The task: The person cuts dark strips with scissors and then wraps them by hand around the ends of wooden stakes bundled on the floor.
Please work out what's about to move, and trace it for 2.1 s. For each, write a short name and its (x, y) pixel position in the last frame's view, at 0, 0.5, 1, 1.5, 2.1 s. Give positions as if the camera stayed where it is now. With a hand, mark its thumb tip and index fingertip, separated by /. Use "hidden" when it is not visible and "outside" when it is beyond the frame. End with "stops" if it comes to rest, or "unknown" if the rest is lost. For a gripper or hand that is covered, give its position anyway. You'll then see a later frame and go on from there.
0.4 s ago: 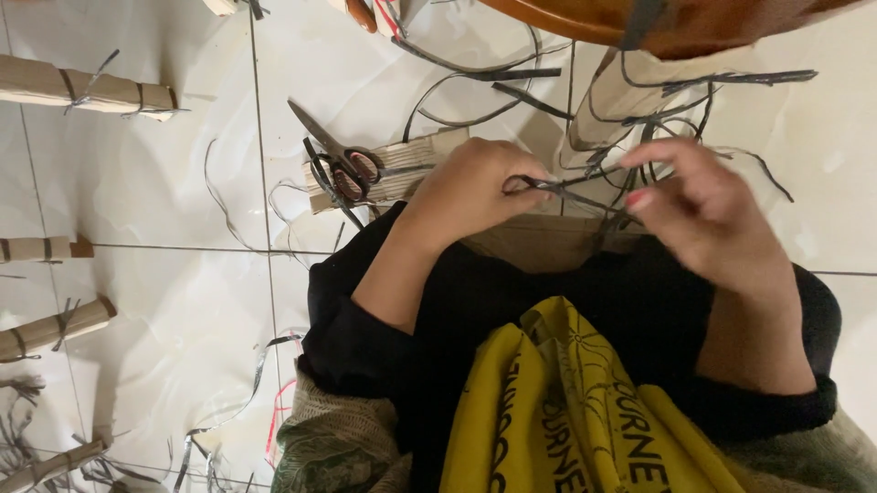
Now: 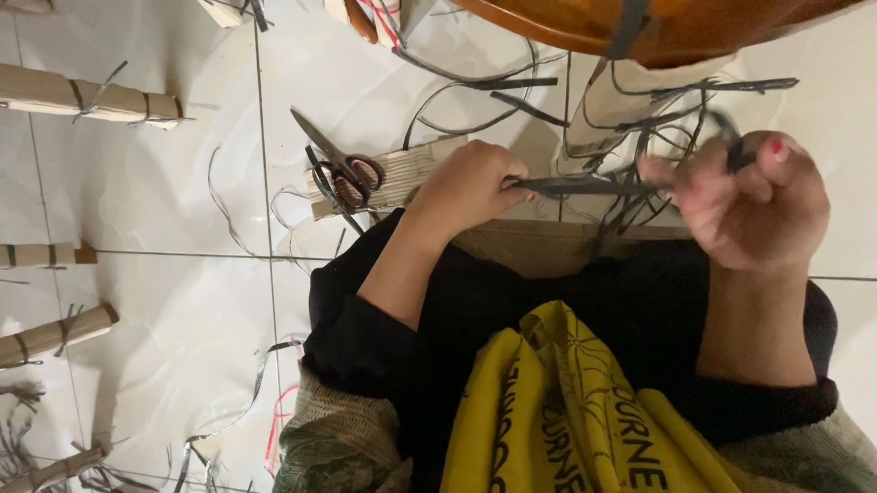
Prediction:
dark plastic strip: (596, 185) (557, 176) (574, 184) (592, 169) (580, 174)
left hand: (530, 191)/(525, 197) (534, 140)/(531, 128) (549, 176)/(553, 161) (547, 166)/(546, 112) (570, 170)/(584, 171)
right hand: (755, 153)/(751, 211) (586, 220)/(610, 229) (600, 194)/(589, 208) (587, 198)/(593, 185) (575, 201)/(579, 189)

